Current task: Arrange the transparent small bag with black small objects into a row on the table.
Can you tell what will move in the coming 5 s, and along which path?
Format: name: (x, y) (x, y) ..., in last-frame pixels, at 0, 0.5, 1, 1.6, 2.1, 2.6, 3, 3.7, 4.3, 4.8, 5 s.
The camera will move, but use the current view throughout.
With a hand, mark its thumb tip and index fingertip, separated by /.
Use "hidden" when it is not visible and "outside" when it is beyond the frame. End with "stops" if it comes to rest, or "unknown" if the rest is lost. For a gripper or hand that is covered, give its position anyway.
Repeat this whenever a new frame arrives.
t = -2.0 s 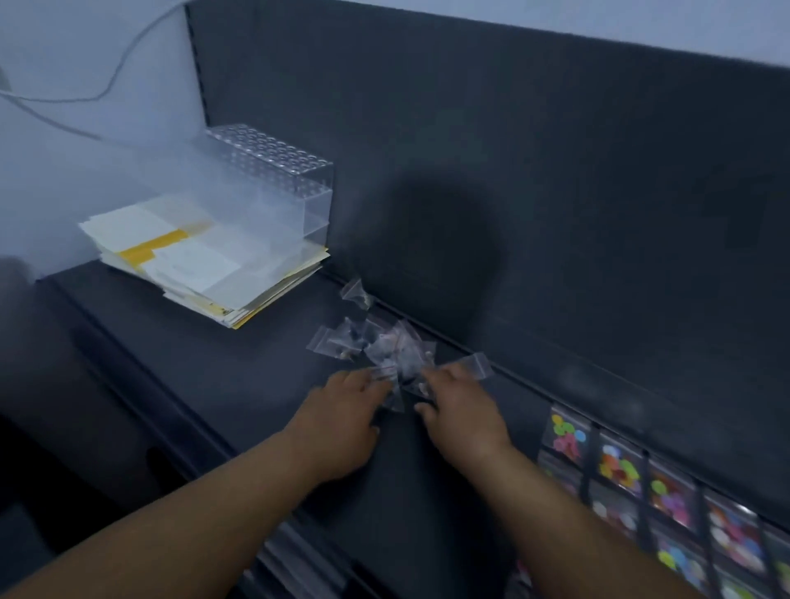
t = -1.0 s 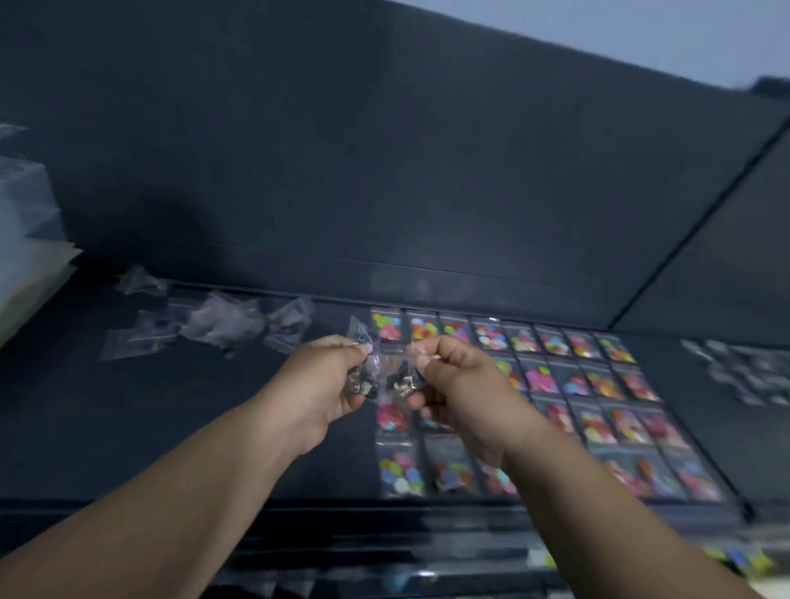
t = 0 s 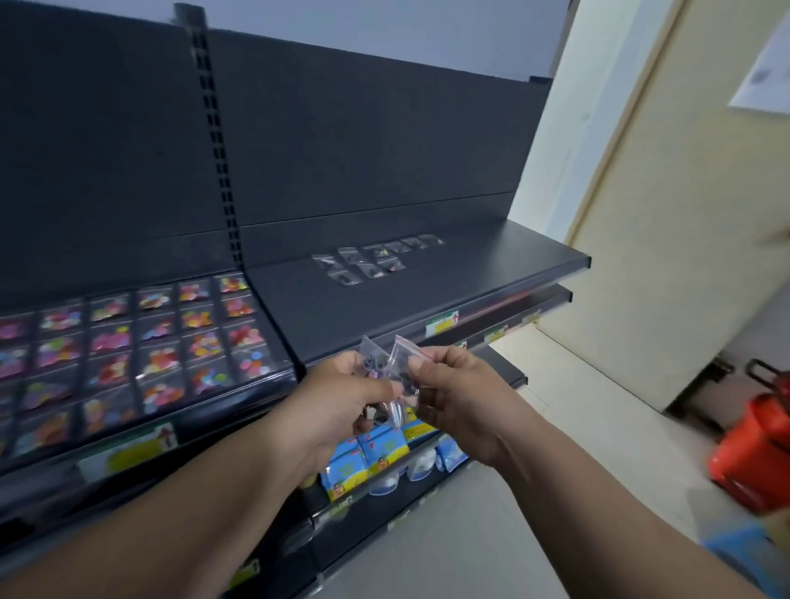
small clear bag of dark parts: (406, 363) (431, 272) (435, 258) (422, 253) (422, 249) (426, 244) stops
small clear bag of dark parts: hidden (408, 279) (397, 265) (387, 252) (398, 244) (424, 247) (442, 252) (438, 254) stops
small clear bag of dark and metal parts: (386, 405) (422, 302) (403, 272) (413, 260) (421, 253) (435, 255) (444, 262) (434, 248) (439, 232) (457, 241) (457, 246)
left hand: (400, 389)/(391, 373) (431, 291)/(424, 281) (403, 254)/(400, 260) (406, 249)/(407, 247) (412, 243)/(415, 240) (432, 241)/(431, 240) (438, 240)/(442, 250) (428, 249)/(427, 240) (432, 238)/(430, 229) (433, 249)/(437, 244) (439, 257)/(427, 248)
right hand: (401, 364)/(408, 359) (432, 278)/(442, 276) (437, 257)/(443, 253) (433, 250)/(422, 247) (428, 258)/(414, 248) (433, 234)/(440, 231) (446, 233)/(448, 233) (453, 258)/(434, 250) (450, 230)/(444, 235) (460, 233)/(461, 234) (465, 241)/(456, 236)

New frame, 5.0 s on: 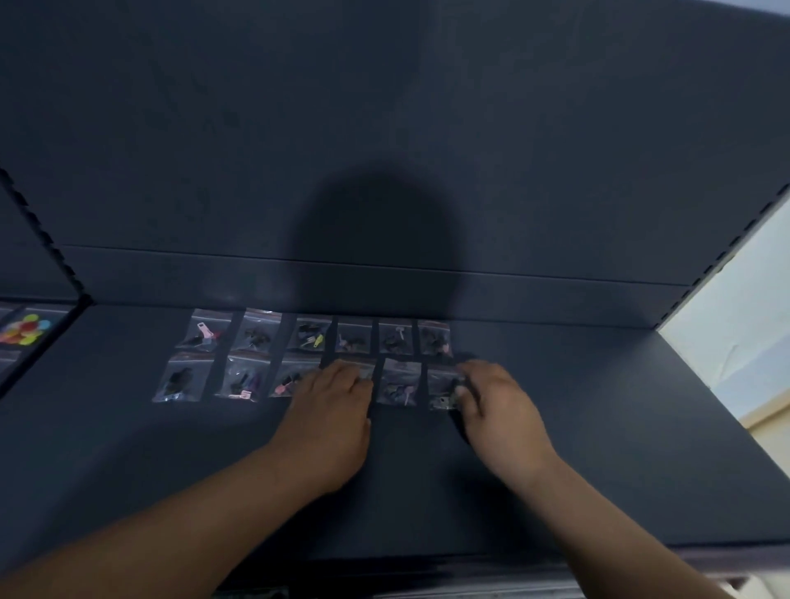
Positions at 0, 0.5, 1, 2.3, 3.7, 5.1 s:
left hand: (371, 408)/(374, 371) (410, 421)/(408, 366) (412, 423)/(404, 360) unknown
right hand: (462, 386)/(457, 362) (439, 425)/(436, 373) (426, 406)/(430, 359) unknown

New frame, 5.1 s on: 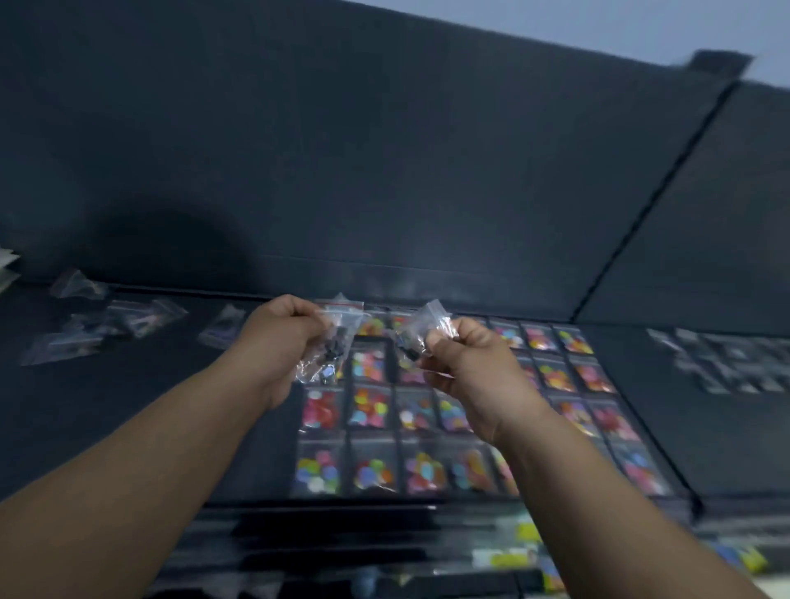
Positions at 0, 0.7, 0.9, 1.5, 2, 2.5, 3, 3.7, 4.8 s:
small clear bag of dark parts: (423, 330) outside outside outside (762, 424) (779, 417) stops
small clear bag of dark parts: (338, 324) outside outside (718, 390) (722, 393) (714, 399) (703, 393) (765, 378) outside
small clear bag of dark parts: (316, 364) outside outside (746, 410) (740, 416) (735, 422) (731, 427) hidden outside
left hand: (328, 323)/(324, 319) (782, 471)/outside (779, 448)/(789, 447) (703, 383)/(706, 374) (702, 380)/(708, 380) (711, 387)/(688, 377) (686, 382)/(690, 384) (741, 360)/(760, 367) (675, 376)/(664, 382)
right hand: (424, 337)/(423, 337) outside outside outside (785, 411)/(763, 386) outside/(745, 407) outside/(743, 406) outside/(788, 370) outside/(767, 413)

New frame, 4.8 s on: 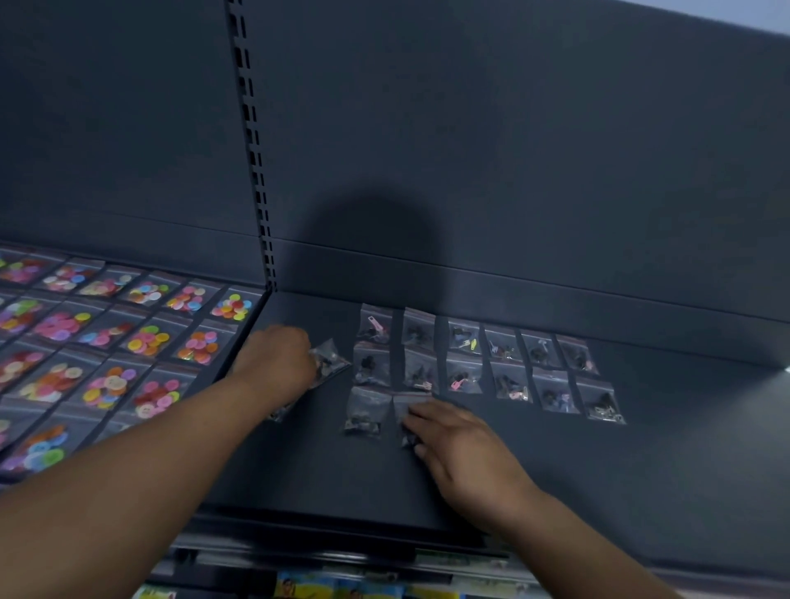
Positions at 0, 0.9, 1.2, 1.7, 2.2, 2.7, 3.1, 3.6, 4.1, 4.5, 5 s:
small clear bag of dark parts: (411, 417) (430, 415) stops
small clear bag of dark and metal parts: (325, 362) (455, 385) (475, 429) (465, 420) (470, 415) stops
small clear bag of dark parts: (280, 410) (280, 410) (280, 410) (280, 410) (280, 410) (280, 410) (286, 388) (388, 378) (526, 405) (527, 433) (532, 420)
left hand: (307, 352)/(301, 358) (444, 369)/(454, 359) (431, 389)/(437, 386) (425, 423)/(436, 425) (427, 425)/(442, 414) (327, 401)/(285, 368) (306, 396)/(280, 397) (370, 365)/(365, 372) (465, 432)/(464, 428) (489, 438)/(489, 413) (508, 469)/(500, 410)
right hand: (416, 438)/(400, 410) (454, 392)/(461, 381) (504, 422)/(509, 413) (479, 445)/(460, 406) (468, 455)/(445, 398) (381, 396)/(377, 371) (364, 397)/(353, 373) (404, 379)/(395, 383) (511, 401)/(524, 408) (535, 442)/(520, 413) (529, 477)/(500, 417)

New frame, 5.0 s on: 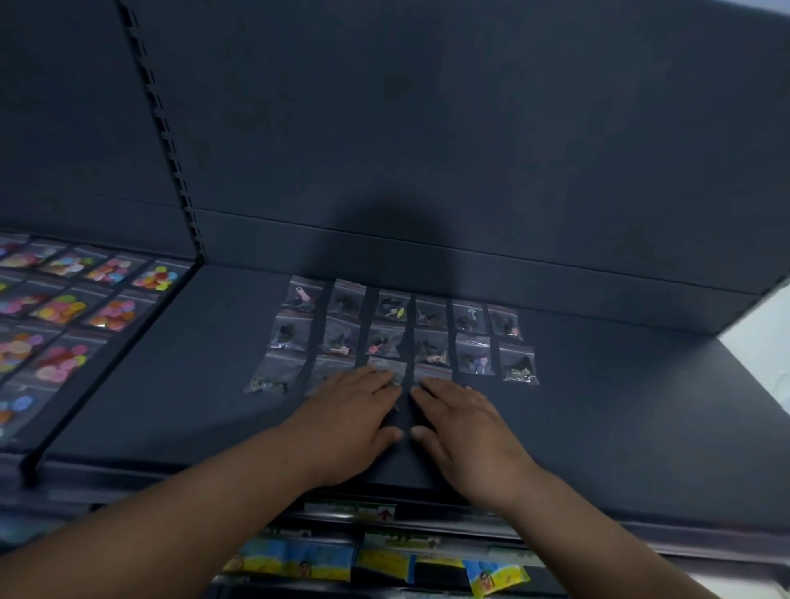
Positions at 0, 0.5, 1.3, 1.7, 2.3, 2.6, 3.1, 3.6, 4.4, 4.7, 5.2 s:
small clear bag of dark and blue parts: hidden hidden outside outside outside outside outside outside outside outside (130, 392)
small clear bag of dark parts: hidden hidden outside outside outside outside outside outside outside outside (130, 353)
small clear bag of dark and metal parts: hidden hidden outside outside outside outside outside outside outside outside (80, 394)
left hand: (405, 423)/(407, 370) (298, 400)/(294, 364) unknown
right hand: (414, 426)/(408, 378) (339, 407)/(336, 347) outside outside outside outside outside outside outside outside (104, 417)/(103, 398)

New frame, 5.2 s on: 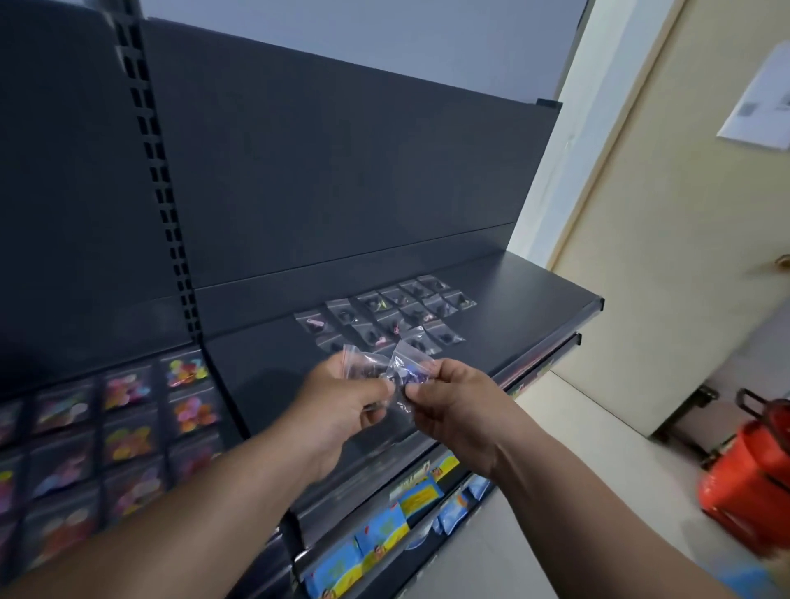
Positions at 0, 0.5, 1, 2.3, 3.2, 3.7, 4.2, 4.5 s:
small clear bag of dark and blue parts: (411, 369) (463, 327) stops
small clear bag of dark parts: (365, 367) (392, 325) (423, 314) (486, 320) stops
small clear bag of dark and metal parts: (374, 396) (405, 343) (440, 324) (468, 313) (473, 307) (452, 326) (420, 369) (393, 397)
left hand: (394, 388)/(387, 370) (420, 331)/(414, 327) (444, 310)/(444, 307) (466, 308)/(471, 304) (470, 301)/(471, 297) (443, 322)/(448, 320) (418, 362)/(414, 358) (375, 394)/(369, 388)
right hand: (402, 395)/(406, 378) (468, 324)/(468, 318) (478, 315)/(474, 307) (501, 312)/(506, 307) (480, 300)/(477, 300) (451, 316)/(461, 313) (414, 367)/(413, 355) (407, 375)/(397, 370)

